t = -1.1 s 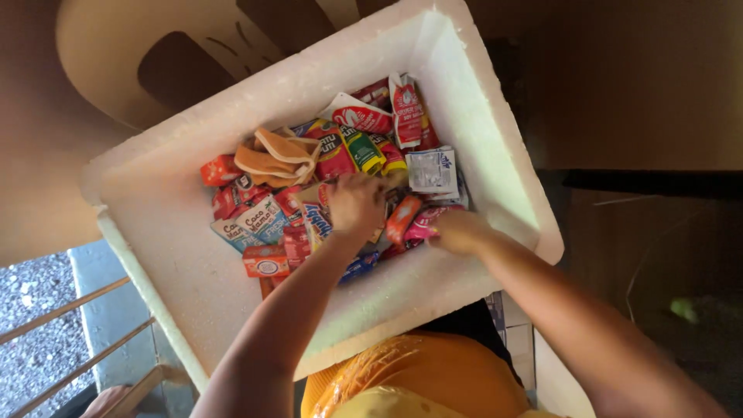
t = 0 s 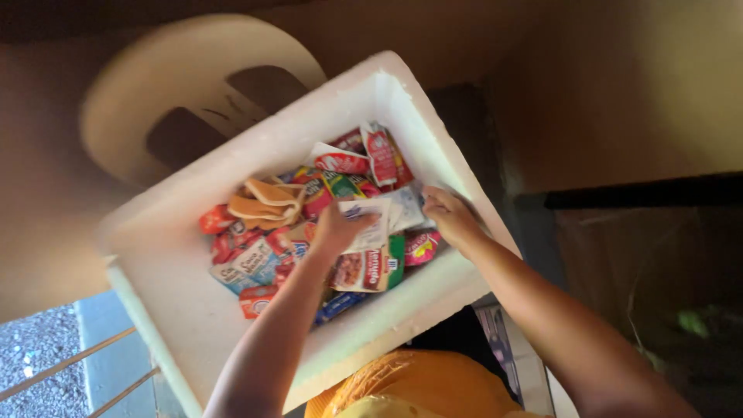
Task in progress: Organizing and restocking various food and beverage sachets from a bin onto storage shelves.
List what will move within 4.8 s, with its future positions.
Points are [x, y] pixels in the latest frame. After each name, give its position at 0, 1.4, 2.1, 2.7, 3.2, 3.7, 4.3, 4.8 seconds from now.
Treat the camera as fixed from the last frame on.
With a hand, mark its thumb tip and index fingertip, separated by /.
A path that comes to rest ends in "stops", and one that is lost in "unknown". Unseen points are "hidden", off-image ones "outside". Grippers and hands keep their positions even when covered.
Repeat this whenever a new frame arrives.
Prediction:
strip of blue Nestea sachets: [385, 216] [308, 220] [473, 96] [366, 141] [488, 220] [376, 303] [419, 308] [593, 178]
left hand: [374, 218]/[360, 203] [285, 245]/[279, 109] [420, 227]/[358, 137] [266, 145]/[280, 129] [500, 278]/[473, 171] [343, 267]/[386, 203] [364, 196]/[351, 195] [418, 211]/[415, 212]
right hand: [428, 211]/[426, 193] [290, 295]/[317, 115] [497, 173]/outside outside [525, 165]/[555, 153] [448, 274]/[371, 163] outside/[348, 211] unknown

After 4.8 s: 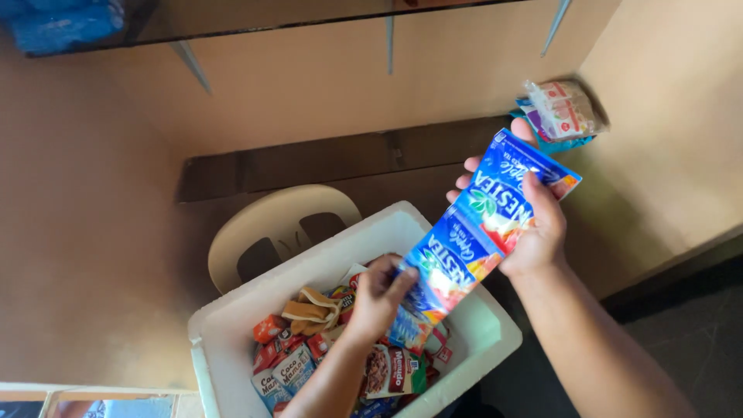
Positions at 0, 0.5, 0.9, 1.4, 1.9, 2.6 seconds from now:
strip of blue Nestea sachets: [476, 232] [437, 256] [470, 231] [415, 253] [408, 251] [415, 255]
left hand: [414, 269]/[413, 274] [428, 227]/[405, 221] [419, 281]/[415, 276] [391, 246]/[387, 247] [384, 223]/[373, 224] [396, 260]/[380, 250]
right hand: [539, 173]/[517, 123] [438, 298]/[428, 191] [498, 189]/[498, 134] [418, 237]/[429, 188] [406, 245]/[419, 194] [429, 222]/[441, 177]

